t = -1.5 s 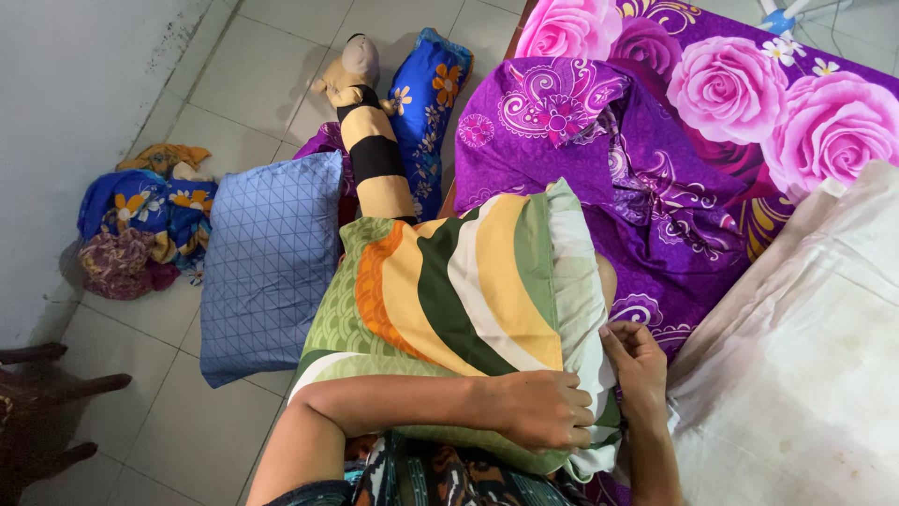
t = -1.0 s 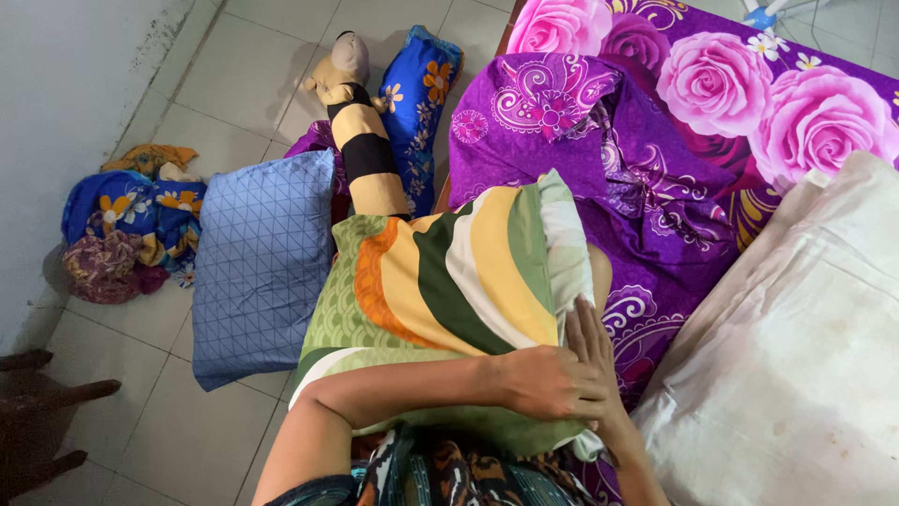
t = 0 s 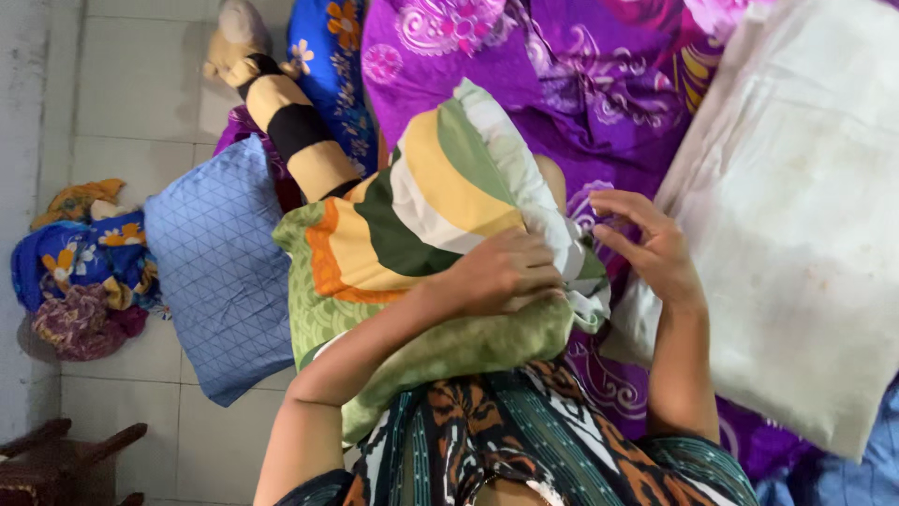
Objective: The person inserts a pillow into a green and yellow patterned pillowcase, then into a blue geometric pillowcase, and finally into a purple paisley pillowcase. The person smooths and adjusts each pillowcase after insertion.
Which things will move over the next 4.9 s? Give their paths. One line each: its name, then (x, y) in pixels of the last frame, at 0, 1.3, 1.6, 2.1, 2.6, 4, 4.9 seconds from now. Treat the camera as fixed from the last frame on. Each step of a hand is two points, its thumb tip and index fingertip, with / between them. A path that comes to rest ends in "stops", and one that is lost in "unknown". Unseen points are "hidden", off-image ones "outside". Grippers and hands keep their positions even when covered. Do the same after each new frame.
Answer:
green and yellow patterned pillowcase: (428, 260) (428, 241) (445, 235) (420, 252) (419, 254) (415, 252) (400, 299)
white pillow: (523, 183) (510, 186) (515, 166) (486, 180) (489, 161) (442, 134) (461, 242)
left hand: (557, 304)/(549, 287) (574, 339)/(573, 327) (563, 293)/(571, 283) (531, 302)/(536, 290) (559, 347)/(571, 345) (490, 134)/(475, 112) (436, 186)/(440, 169)
right hand: (592, 237)/(589, 212) (543, 332)/(542, 324) (608, 256)/(590, 258) (566, 247)/(544, 245) (515, 287)/(509, 270) (474, 324)/(454, 282) (538, 243)/(528, 228)

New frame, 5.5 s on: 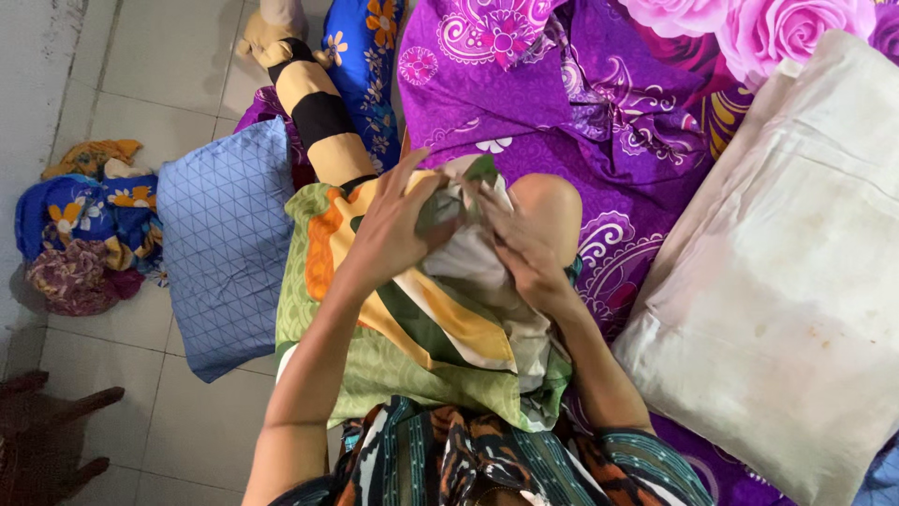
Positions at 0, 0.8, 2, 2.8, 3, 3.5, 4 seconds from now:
green and yellow patterned pillowcase: (414, 309) (417, 292) (424, 245) (431, 234) (432, 234) (431, 230) (435, 225)
left hand: (451, 226)/(439, 179) (463, 158)/(452, 165) (499, 359)/(528, 352) (474, 355)/(472, 337) (477, 365)/(498, 356) (517, 319)/(534, 303) (483, 325)/(477, 298)
right hand: (488, 241)/(470, 198) (401, 265)/(366, 248) (508, 309)/(499, 285) (502, 295)/(491, 285) (520, 352)/(509, 336) (528, 390)/(540, 376) (543, 358)/(545, 357)

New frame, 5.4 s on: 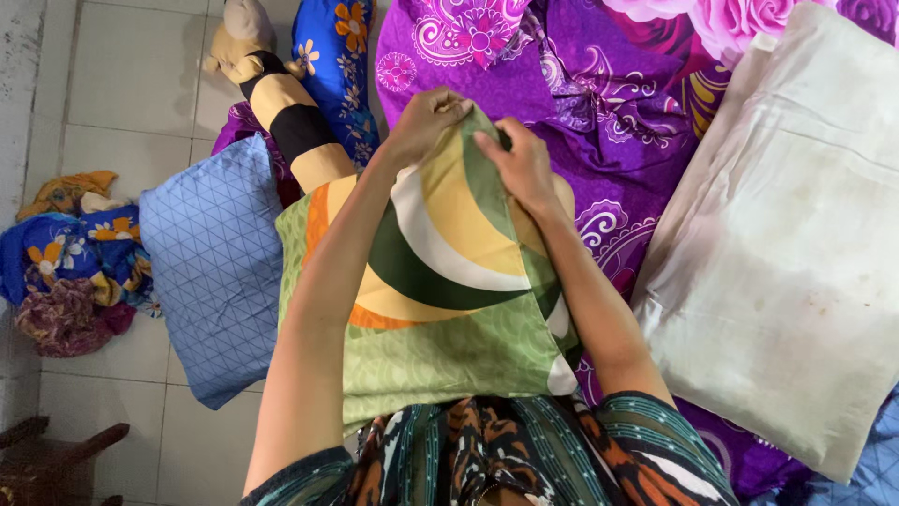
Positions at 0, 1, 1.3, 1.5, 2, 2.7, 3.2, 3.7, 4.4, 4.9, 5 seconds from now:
green and yellow patterned pillowcase: (428, 274) (424, 218) (550, 59) (585, 33) (572, 66) (560, 82) (558, 74) (541, 75) (542, 68) (530, 61) (530, 59)
left hand: (464, 105)/(460, 107) (327, 148)/(327, 86) (404, 2)/outside (441, 47)/(451, 74) (473, 164)/(445, 128) (452, 165)/(451, 156) (465, 177)/(458, 144) (438, 188)/(433, 173) (608, 153)/(617, 128) (603, 136)/(611, 129) (609, 132)/(616, 123)
right hand: (474, 138)/(491, 125) (521, 243)/(561, 197) (589, 161)/(595, 184) (565, 134)/(558, 124) (549, 172)/(538, 147) (488, 177)/(479, 170) (480, 117)/(479, 109) (638, 122)/(641, 96) (660, 142)/(660, 127) (647, 138)/(657, 128) (642, 142)/(656, 130)

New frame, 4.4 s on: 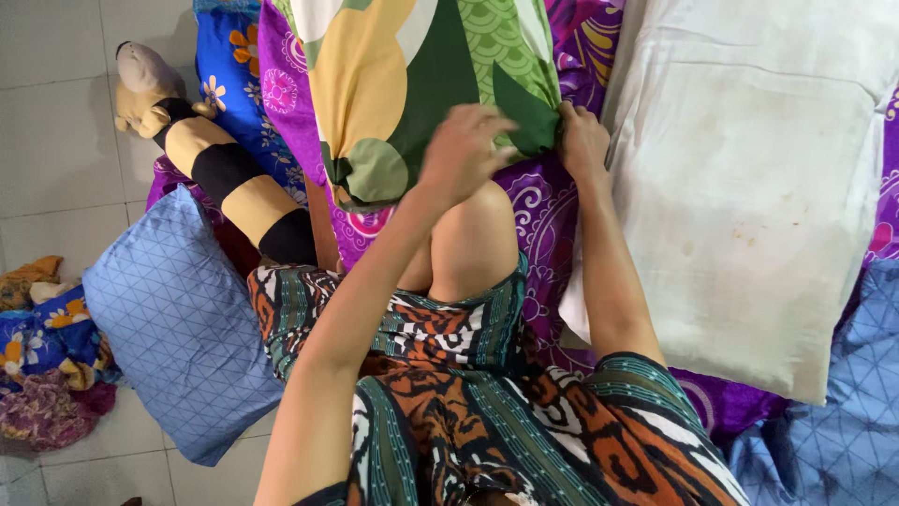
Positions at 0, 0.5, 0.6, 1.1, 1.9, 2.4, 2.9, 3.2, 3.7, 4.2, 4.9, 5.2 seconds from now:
green and yellow patterned pillowcase: (424, 84) (415, 78) (414, 76) (409, 75) (421, 82) (423, 80) (424, 84) (426, 85) (392, 80) (406, 92) (417, 100) (413, 97)
left hand: (504, 157)/(505, 131) (507, 134)/(513, 125) (511, 129)/(516, 119) (511, 101)/(510, 94) (538, 158)/(547, 147) (528, 140)/(533, 108) (528, 153)/(525, 146) (538, 159)/(536, 155) (488, 141)/(487, 147) (484, 161)/(485, 178) (346, 233)/(339, 219) (312, 208)/(306, 204)
right hand: (564, 125)/(560, 112) (551, 125)/(557, 113) (547, 130)/(557, 115) (550, 123)/(565, 119) (547, 133)/(546, 124) (568, 123)/(572, 116) (554, 136)/(561, 138) (542, 148)/(540, 144) (537, 169)/(537, 178) (518, 163)/(549, 121) (554, 134)/(546, 103) (567, 100)/(553, 84)

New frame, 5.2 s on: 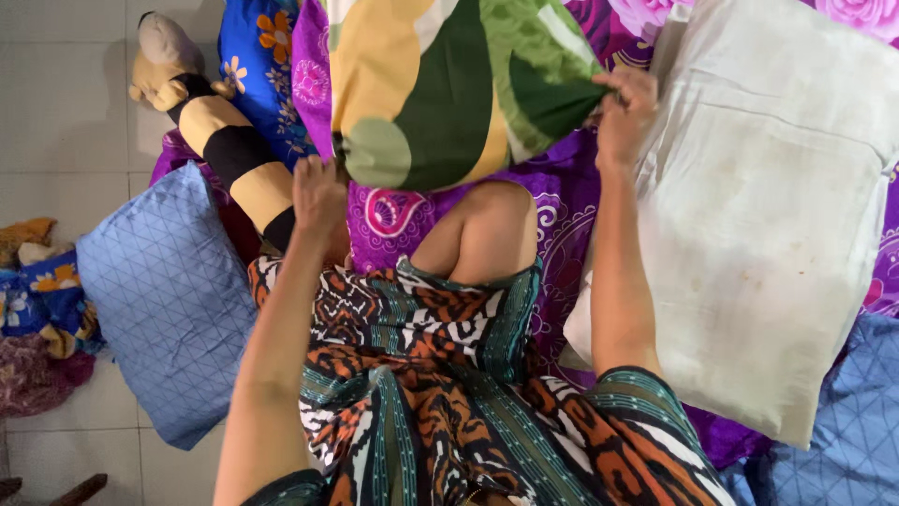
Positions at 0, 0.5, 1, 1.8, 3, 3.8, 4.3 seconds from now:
green and yellow patterned pillowcase: (457, 84) (487, 113) (508, 145) (513, 150) (489, 153) stops
left hand: (341, 184)/(336, 180) (345, 246)/(346, 239) (399, 253)/(394, 253) (403, 248)/(392, 236) (381, 259)/(370, 253) (375, 213)/(354, 195) (359, 105)/(405, 100)
right hand: (608, 104)/(597, 86) (721, 107)/(713, 113) (648, 195)/(634, 182) (449, 264)/(424, 242) (487, 241)/(495, 221) (596, 261)/(612, 245) (612, 251)/(571, 223)

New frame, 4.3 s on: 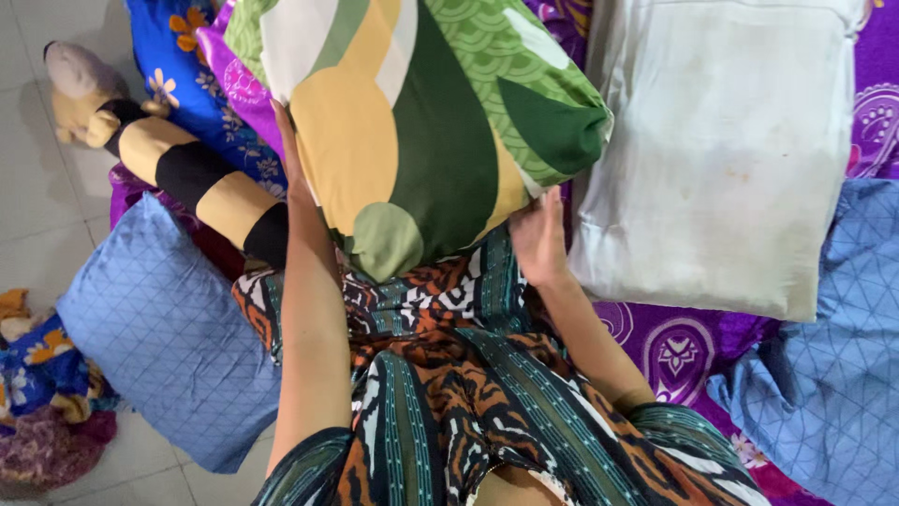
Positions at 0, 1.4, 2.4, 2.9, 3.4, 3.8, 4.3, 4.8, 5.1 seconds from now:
green and yellow patterned pillowcase: (421, 119) (409, 101) (399, 103) (392, 103) (375, 107) (342, 80) (278, 93) (245, 114) (244, 101)
left hand: (278, 105)/(327, 89) (514, 189)/(516, 158) (480, 183)/(480, 161) (517, 168)/(523, 135) (501, 126)/(498, 131) (413, 99)/(414, 99) (327, 48)/(326, 42) (298, 44)/(296, 29) (370, 10)/outside
right hand: (568, 194)/(524, 176) (585, 160)/(591, 159) (566, 115)/(573, 92) (548, 111)/(546, 77) (526, 129)/(533, 87) (476, 86)/(463, 61) (402, 49)/outside (358, 70)/outside (335, 89)/(269, 9)

